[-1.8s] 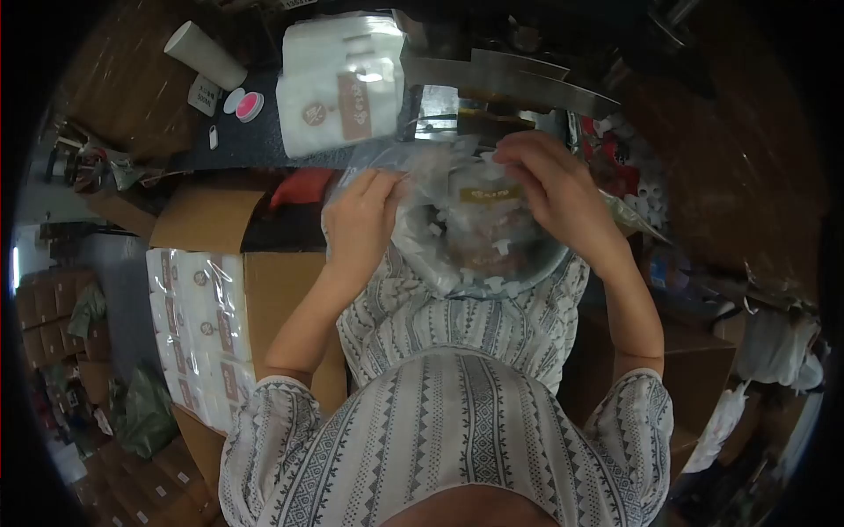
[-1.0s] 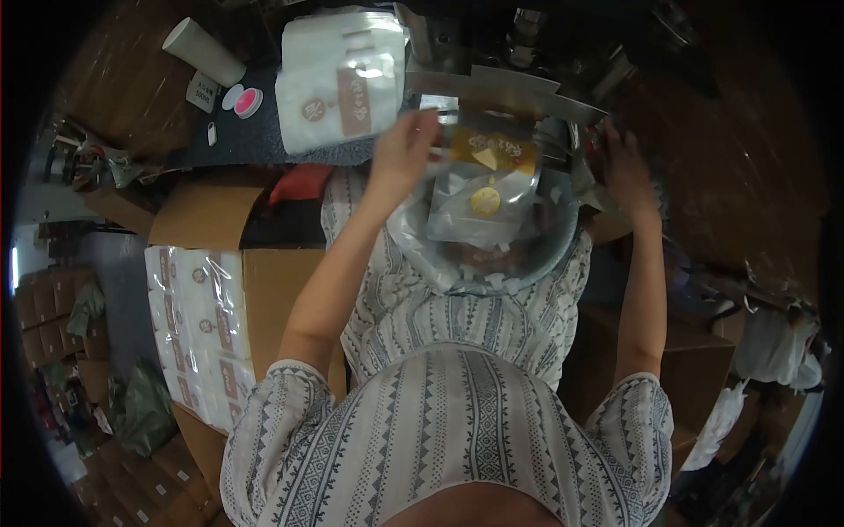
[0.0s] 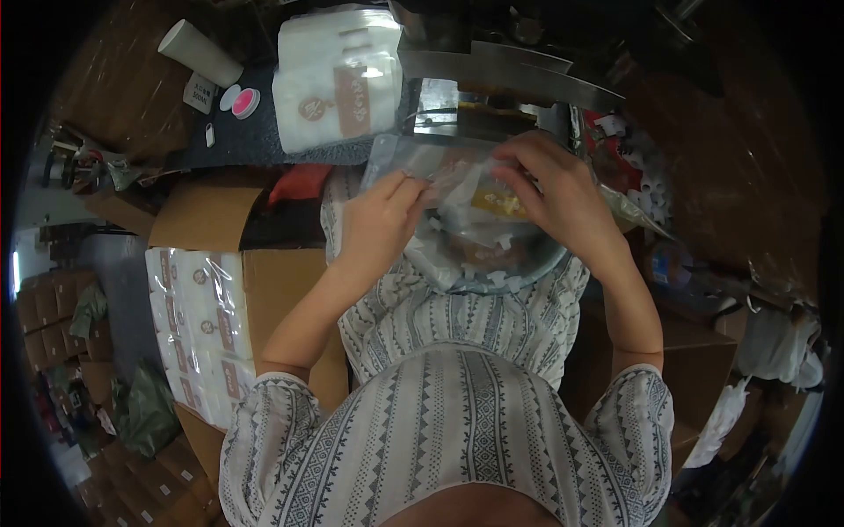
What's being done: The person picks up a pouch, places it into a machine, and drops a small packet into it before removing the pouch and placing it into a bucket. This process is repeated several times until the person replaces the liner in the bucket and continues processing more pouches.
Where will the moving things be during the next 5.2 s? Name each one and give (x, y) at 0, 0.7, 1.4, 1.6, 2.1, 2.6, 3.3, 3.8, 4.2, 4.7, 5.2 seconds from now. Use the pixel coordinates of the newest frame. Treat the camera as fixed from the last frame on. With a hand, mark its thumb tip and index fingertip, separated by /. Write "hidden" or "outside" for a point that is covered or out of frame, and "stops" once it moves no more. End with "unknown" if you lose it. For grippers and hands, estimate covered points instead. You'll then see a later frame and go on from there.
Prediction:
clear pouch with gold label: (429, 171) (488, 176) (488, 176) hidden hidden hidden hidden hidden hidden hidden hidden
clear pouch with gold label: (339, 86) (337, 91) (437, 177) (475, 198) (488, 180) (488, 180) hidden hidden hidden hidden hidden
clear pouch with gold label: hidden hidden (337, 87) (337, 87) (336, 92) (390, 166) (490, 177) (489, 174) (489, 174) hidden hidden
clear pouch with gold label: hidden hidden hidden hidden hidden (338, 88) (338, 88) (348, 150) (454, 189) (476, 189) (487, 185)
white plastic spout: hidden hidden (477, 172) (504, 126) (500, 124) (496, 123) hidden hidden hidden hidden hidden
white plastic spout: hidden hidden hidden hidden hidden hidden hidden hidden (493, 166) (519, 172) (510, 146)
left hand: (420, 189)/(416, 184) (409, 123)/(393, 110) (437, 193)/(438, 187) (488, 172)/(484, 176) (392, 123)/(367, 98) (382, 178)/(383, 168) (478, 144)/(482, 157) (352, 171)/(353, 157) (463, 203)/(459, 197) (483, 198)/(470, 191) (486, 138)/(492, 147)
right hand: (504, 167)/(507, 150) (600, 131)/(602, 113) (493, 174)/(484, 150) (540, 144)/(538, 126) (596, 133)/(597, 118) (518, 165)/(520, 141) (591, 128)/(597, 104) (598, 149)/(602, 141) (498, 178)/(506, 166) (530, 181)/(541, 175) (594, 149)/(594, 136)

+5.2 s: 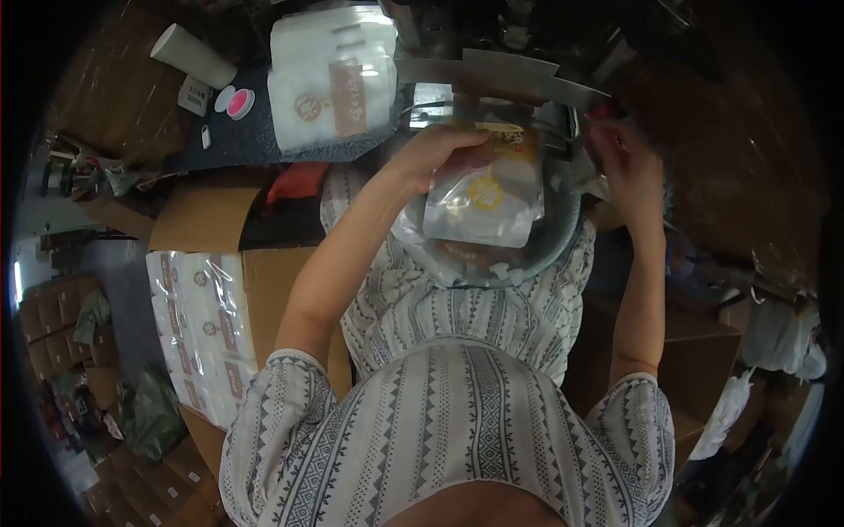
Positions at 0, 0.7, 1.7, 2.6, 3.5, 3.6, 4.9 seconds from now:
clear pouch with gold label: (332, 84) (336, 116) (487, 176) (483, 215) hidden hidden hidden
clear pouch with gold label: hidden hidden (332, 85) (446, 174) (487, 169) (487, 169) hidden
clear pouch with gold label: hidden hidden hidden (331, 83) (337, 123) (350, 149) (488, 167)
clear pouch with gold label: hidden hidden hidden hidden hidden (332, 82) (340, 128)
white plastic spout: (507, 138) (492, 103) hidden hidden hidden hidden hidden
left hand: (482, 130)/(489, 140) (355, 157)/(353, 152) (472, 133)/(476, 146) (445, 191)/(446, 183) (349, 154)/(344, 145) (359, 164)/(357, 157) (358, 167)/(357, 155)
right hand: (593, 140)/(593, 126) (635, 157)/(637, 155) (609, 136)/(614, 117) (496, 163)/(502, 138) (613, 148)/(615, 134) (575, 145)/(580, 126) (570, 144)/(580, 126)

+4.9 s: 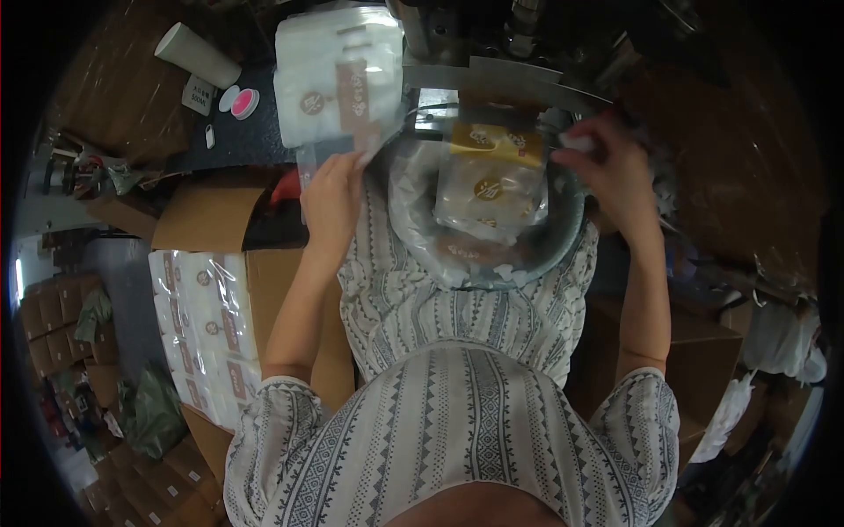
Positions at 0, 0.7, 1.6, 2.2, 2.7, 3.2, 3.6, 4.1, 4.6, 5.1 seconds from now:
clear pouch with gold label: (346, 129) (458, 185) (492, 176) (492, 172) (492, 172) hidden hidden hidden hidden hidden
clear pouch with gold label: hidden (337, 83) (337, 83) (360, 150) (472, 190) (493, 172) (493, 172) (493, 172) hidden hidden
clear pouch with gold label: hidden hidden hidden hidden (338, 84) (338, 84) (349, 130) (433, 173) (494, 175) (494, 176)
clear pouch with gold label: hidden hidden hidden hidden hidden hidden hidden (338, 83) (338, 83) (340, 113)
white plastic spout: (576, 142) (502, 165) hidden hidden hidden hidden hidden hidden hidden hidden
white plastic spout: hidden hidden hidden (574, 139) (516, 145) hidden hidden hidden hidden hidden
left hand: (363, 168)/(363, 156) (458, 196)/(456, 189) (483, 126)/(488, 135) (364, 168)/(361, 162) (472, 196)/(467, 191) (423, 122)/(415, 120) (358, 164)/(357, 156) (430, 192)/(429, 181) (484, 130)/(486, 150) (370, 160)/(358, 130)
right hand: (575, 147)/(585, 129) (510, 177)/(500, 157) (596, 167)/(599, 145) (588, 146)/(587, 135) (529, 152)/(524, 129) (621, 145)/(630, 135) (605, 148)/(610, 132) (519, 170)/(511, 146) (593, 149)/(599, 123) (615, 158)/(615, 142)

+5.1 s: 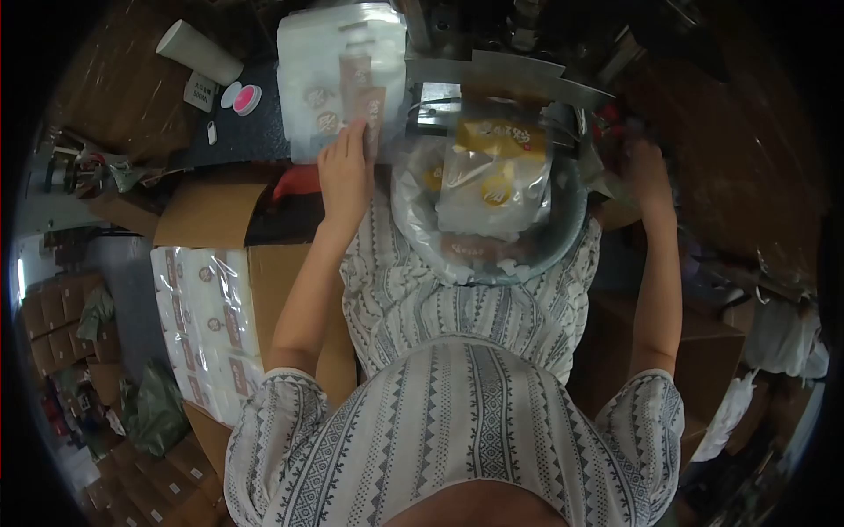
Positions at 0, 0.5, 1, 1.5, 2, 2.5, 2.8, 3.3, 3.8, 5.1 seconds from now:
clear pouch with gold label: (343, 108) (411, 163) (499, 172) (495, 169) (495, 169) hidden hidden hidden hidden hidden
clear pouch with gold label: hidden (341, 78) (341, 78) (345, 115) (454, 173) (494, 172) (496, 171) (496, 171) hidden hidden
clear pouch with gold label: hidden hidden hidden hidden (342, 76) (342, 76) (348, 111) (419, 166) (496, 174) hidden
clear pouch with gold label: hidden hidden hidden hidden hidden hidden hidden (341, 73) (341, 73) (495, 174)
white plastic spout: hidden (518, 144) (505, 97) hidden hidden hidden hidden hidden hidden hidden
left hand: (373, 155)/(361, 125) (420, 171)/(418, 164) (487, 122)/(489, 142) (371, 149)/(361, 132) (462, 193)/(459, 188) (462, 117)/(456, 119) (372, 155)/(362, 131) (419, 175)/(420, 166) (487, 123)/(490, 141) (491, 118)/(496, 132)
right hand: (619, 153)/(618, 137) (530, 159)/(525, 130) (589, 145)/(596, 117) (625, 147)/(626, 138) (506, 161)/(510, 146) (638, 167)/(641, 157) (628, 163)/(629, 155) (511, 164)/(516, 130) (607, 153)/(614, 129) (606, 142)/(617, 127)

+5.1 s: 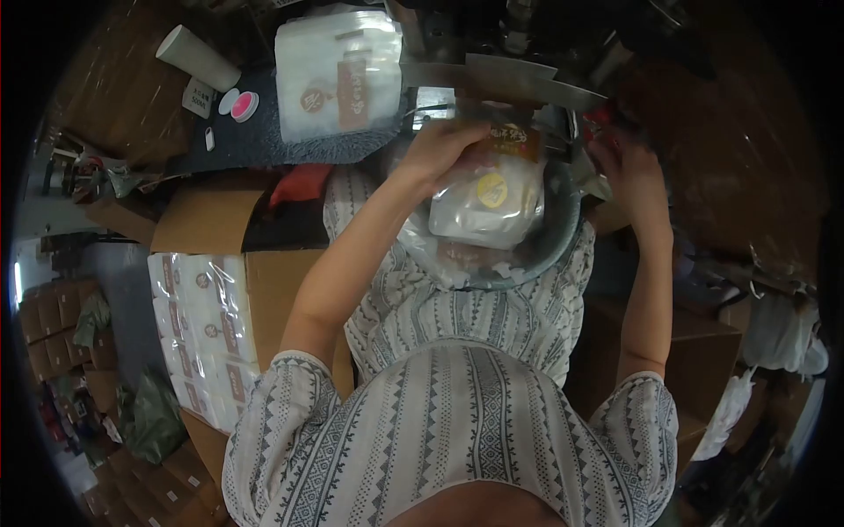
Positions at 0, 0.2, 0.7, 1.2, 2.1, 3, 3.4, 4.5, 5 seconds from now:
clear pouch with gold label: (338, 82) (338, 82) (374, 151) (423, 158) (462, 181) (488, 179) (489, 174) hidden hidden
clear pouch with gold label: hidden hidden hidden (340, 78) (340, 78) (340, 78) (344, 107) (488, 175) (490, 175)
clear pouch with gold label: hidden hidden hidden hidden hidden hidden hidden (340, 74) (347, 117)
white plastic spout: hidden hidden (531, 144) (504, 150) (519, 166) hidden hidden hidden hidden
left hand: (484, 123)/(489, 138) (426, 109)/(414, 108) (381, 169)/(383, 158) (412, 178)/(411, 171) (475, 201)/(467, 195) (472, 139)/(470, 148) (383, 153)/(372, 128) (461, 129)/(449, 128) (370, 153)/(360, 133)
right hand: (596, 145)/(608, 130) (628, 151)/(630, 145) (531, 156)/(534, 129) (502, 161)/(504, 132) (523, 178)/(517, 154) (613, 136)/(623, 129) (617, 147)/(615, 132) (618, 133)/(637, 127) (602, 145)/(601, 134)

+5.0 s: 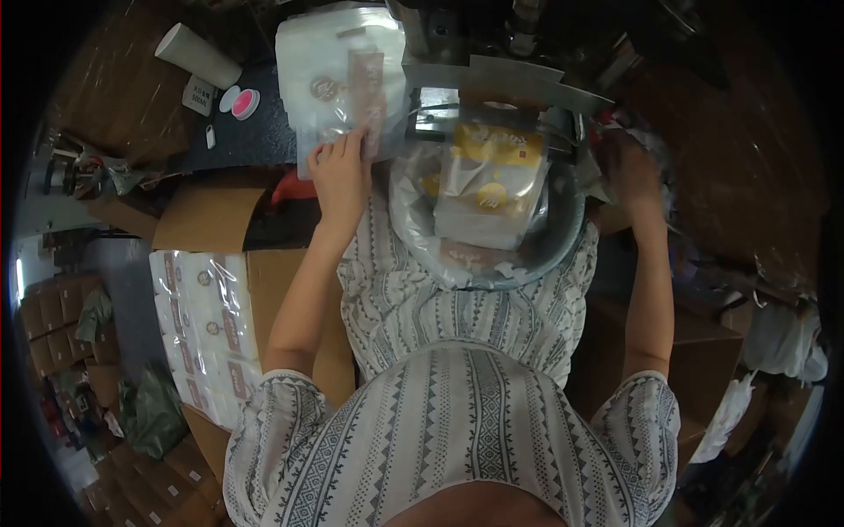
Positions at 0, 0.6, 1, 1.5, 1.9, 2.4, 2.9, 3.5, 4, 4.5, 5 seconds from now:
clear pouch with gold label: (348, 116) (460, 184) (490, 179) (500, 189) (479, 207) (478, 203) (478, 203) hidden hidden hidden hidden
clear pouch with gold label: hidden (341, 73) (341, 73) (341, 73) (341, 73) (338, 82) (349, 144) (456, 175) (488, 175) (487, 175) hidden
clear pouch with gold label: hidden hidden hidden hidden hidden hidden (339, 81) (339, 81) (339, 81) (362, 135) (478, 194)
white plastic spout: hidden (509, 156) (500, 107) hidden hidden hidden hidden hidden hidden hidden hidden
white plastic spout: hidden hidden hidden hidden hidden hidden (629, 153) (516, 154) hidden hidden hidden
white plastic spout: hidden hidden hidden hidden hidden hidden hidden hidden hidden (520, 149) (502, 118)
left hand: (372, 153)/(361, 132) (457, 201)/(457, 192) (483, 134)/(488, 151) (377, 76)/(351, 43) (375, 81)/(345, 49) (380, 132)/(355, 98) (362, 167)/(361, 156) (459, 199)/(461, 191) (479, 142)/(482, 152) (366, 165)/(365, 160) (483, 165)/(484, 166)
right hand: (608, 147)/(607, 136) (509, 165)/(503, 141) (533, 232)/(527, 223) (464, 220)/(468, 197) (484, 249)/(486, 222) (633, 168)/(638, 149) (639, 156)/(642, 142) (516, 171)/(511, 148) (610, 156)/(603, 139) (525, 161)/(522, 134) (544, 145)/(543, 124)

